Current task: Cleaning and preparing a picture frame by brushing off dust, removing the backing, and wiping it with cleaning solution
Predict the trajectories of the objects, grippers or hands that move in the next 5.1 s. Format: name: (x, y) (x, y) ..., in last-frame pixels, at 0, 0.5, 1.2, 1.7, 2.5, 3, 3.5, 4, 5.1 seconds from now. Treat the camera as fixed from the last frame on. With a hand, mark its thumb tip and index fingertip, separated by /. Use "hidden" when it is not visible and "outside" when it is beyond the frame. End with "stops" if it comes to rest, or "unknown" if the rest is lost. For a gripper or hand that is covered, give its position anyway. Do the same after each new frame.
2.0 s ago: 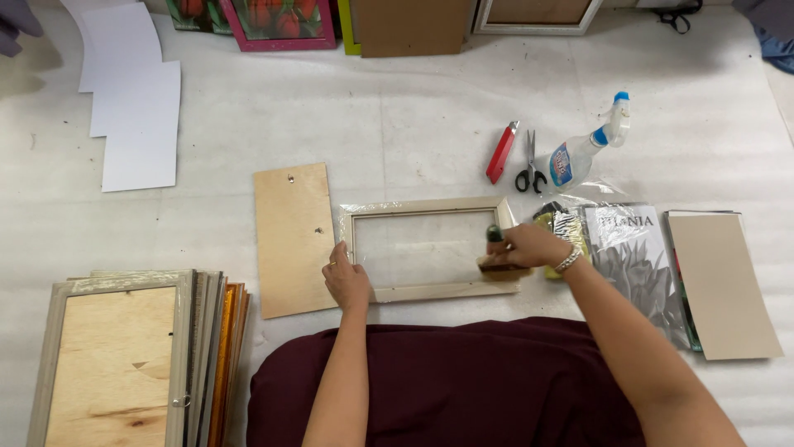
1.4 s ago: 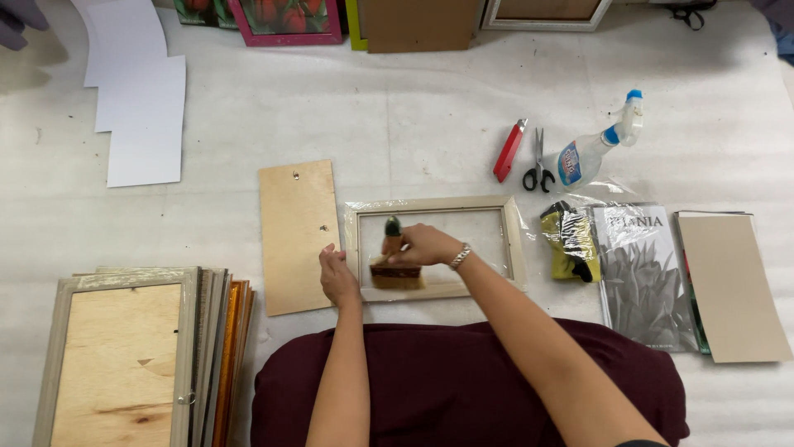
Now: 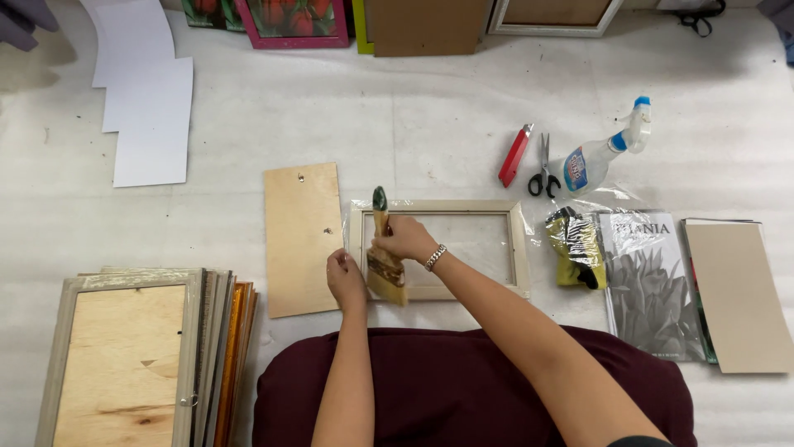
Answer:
wide paintbrush with green-tipped handle: (385, 253) (368, 204) (507, 189) (506, 190) (452, 262) (426, 246) (432, 204) (408, 191) (392, 185)
left hand: (350, 257)/(346, 252) (358, 271)/(345, 247) (356, 270)/(348, 249) (360, 272)/(348, 249) (361, 271)/(344, 247) (344, 263)/(325, 242) (342, 264)/(327, 246) (333, 255)/(328, 249) (335, 250)/(349, 248)
right hand: (371, 241)/(387, 237) (369, 214)/(377, 206) (508, 196)/(504, 186) (502, 196)/(513, 193) (450, 261)/(451, 258) (431, 245)/(425, 231) (431, 209)/(432, 192) (410, 203)/(403, 189) (396, 197)/(384, 188)

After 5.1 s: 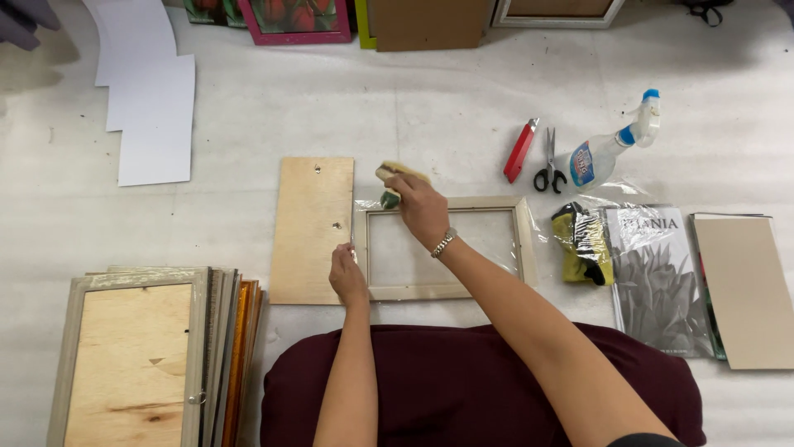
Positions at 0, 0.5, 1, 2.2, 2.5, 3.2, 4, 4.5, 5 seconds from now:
wide paintbrush with green-tipped handle: (397, 181) (396, 235) (397, 250) (475, 263) (494, 188) (499, 204) (518, 220) (523, 185) (502, 209)
right hand: (401, 194)/(390, 185) (387, 221)/(401, 222) (396, 244)/(397, 238) (477, 258)/(473, 253) (495, 199)/(492, 186) (493, 212)/(499, 207) (509, 210)/(527, 211) (516, 191)/(527, 183) (491, 209)/(504, 196)

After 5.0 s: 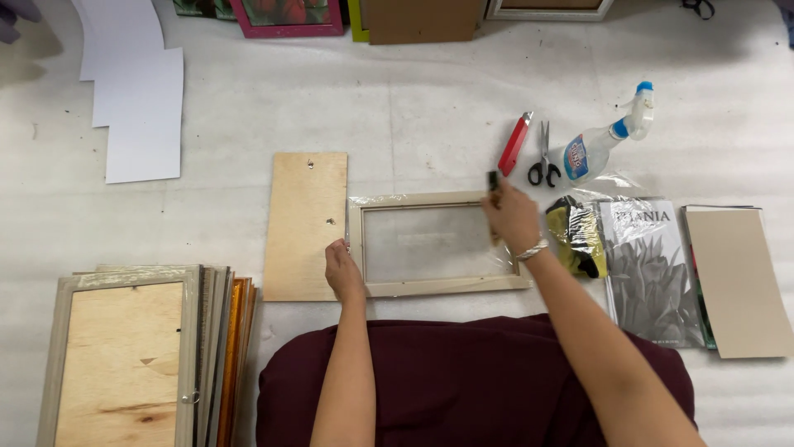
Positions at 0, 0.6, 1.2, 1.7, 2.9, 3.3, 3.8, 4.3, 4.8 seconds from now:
wide paintbrush with green-tipped handle: (494, 201) (393, 216) (413, 237) (488, 228) (458, 254) (357, 260) (387, 182) (427, 199) (450, 205)
left hand: (338, 245)/(346, 242) (329, 242)/(345, 239) (325, 244)/(345, 239) (320, 244)/(344, 239) (310, 247)/(341, 238) (299, 251)/(337, 238) stops
right hand: (482, 202)/(495, 188) (394, 212)/(399, 203) (401, 254)/(403, 235) (486, 241)/(488, 226) (453, 266)/(458, 252) (353, 263)/(362, 262) (393, 198)/(383, 184) (428, 200)/(429, 190) (453, 206)/(461, 204)

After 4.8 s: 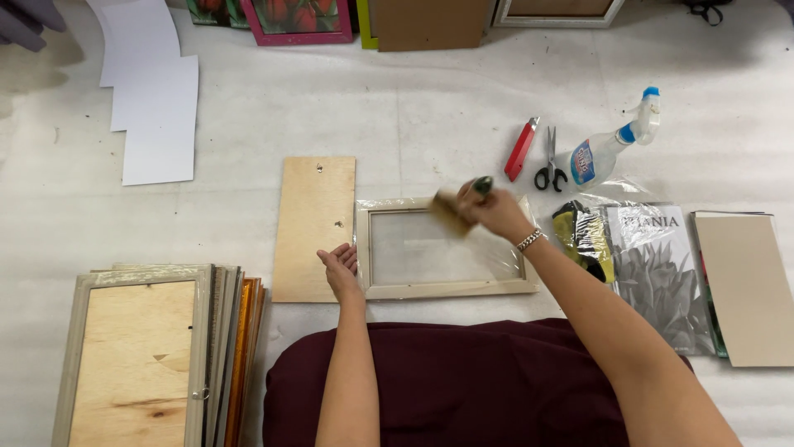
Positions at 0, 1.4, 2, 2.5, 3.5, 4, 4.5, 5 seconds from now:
wide paintbrush with green-tipped handle: (458, 209) (508, 184) (508, 211) (505, 195) (500, 122) (487, 135) stops
clear spray bottle with blue nozzle: (608, 148) (608, 148) (608, 148) (608, 148) (608, 148) (608, 148) (607, 146) (561, 252)
left hand: (313, 250)/(347, 243) (315, 250)/(346, 243) (315, 250)/(346, 243) (315, 250)/(346, 243) (318, 245)/(346, 240) (346, 241)/(349, 241) (364, 256)/(352, 239) (364, 261)/(355, 240)
right hand: (461, 210)/(469, 208) (501, 193)/(510, 191) (509, 217)/(514, 217) (514, 205)/(507, 195) (495, 143)/(485, 136) (480, 158)/(489, 134) (611, 119)/(648, 123) (515, 210)/(524, 226)

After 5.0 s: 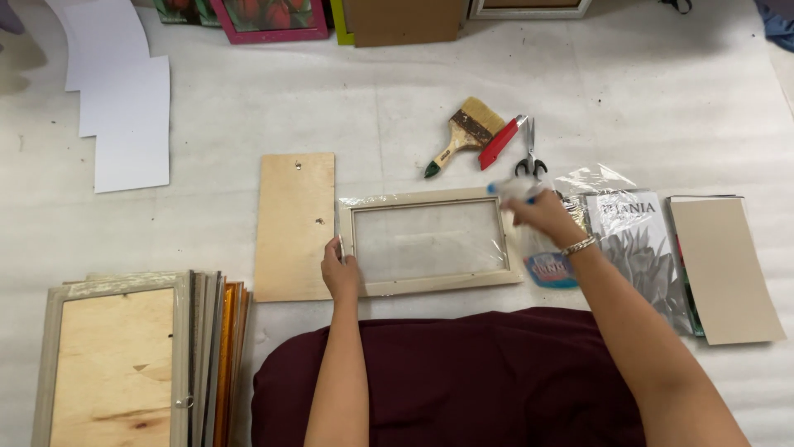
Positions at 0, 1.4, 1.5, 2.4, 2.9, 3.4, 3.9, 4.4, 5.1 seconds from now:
clear spray bottle with blue nozzle: (541, 242) (560, 151) (574, 133) (586, 141) stops
yellow cloth with black trim: (565, 226) (565, 226) (565, 226) (565, 226) (555, 224) (604, 260) (722, 272) (642, 266) (464, 251)
clear plastic wrap: (603, 201) (603, 201) (603, 201) (603, 201) (603, 201) (584, 210) (584, 229) stops
left hand: (349, 260)/(339, 239) (349, 262)/(340, 241) (349, 261)/(340, 240) (352, 260)/(337, 239) (356, 264)/(339, 242) (349, 268)/(331, 248) (325, 274)/(314, 265) (397, 295)/(402, 286) (404, 329)/(404, 325)
right hand: (496, 203)/(506, 218) (564, 129)/(587, 118) (575, 113)/(606, 96) (602, 227)/(609, 200) (573, 234)/(599, 227) (613, 250)/(645, 240) (721, 278)/(722, 239) (640, 257)/(644, 212) (461, 272)/(462, 245)

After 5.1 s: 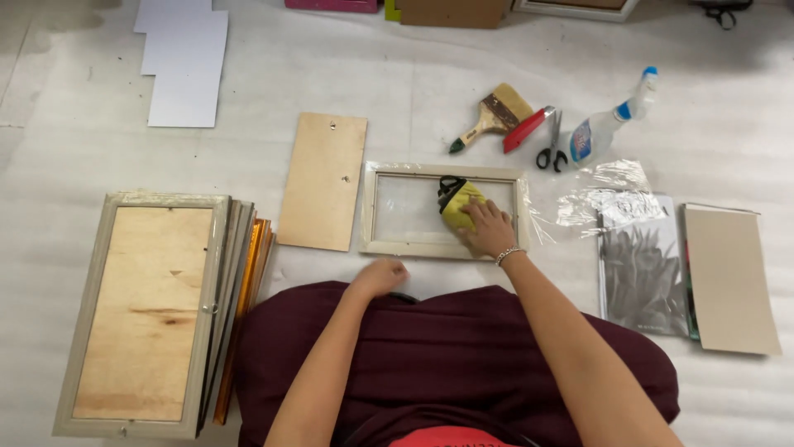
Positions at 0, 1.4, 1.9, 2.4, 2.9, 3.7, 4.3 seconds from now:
yellow cloth with black trim: (462, 206) (446, 215) (388, 222) (460, 203) (388, 220) (376, 211) (426, 197)
left hand: (402, 276)/(403, 277) (363, 246)/(350, 221) (360, 242)/(350, 220) (358, 232)/(347, 215) (354, 222)/(351, 217) stops
right hand: (459, 233)/(462, 209) (459, 232)/(454, 230) (384, 234)/(380, 233) (466, 221)/(458, 215) (392, 237)/(388, 232) (378, 229)/(374, 222) (426, 218)/(425, 206)

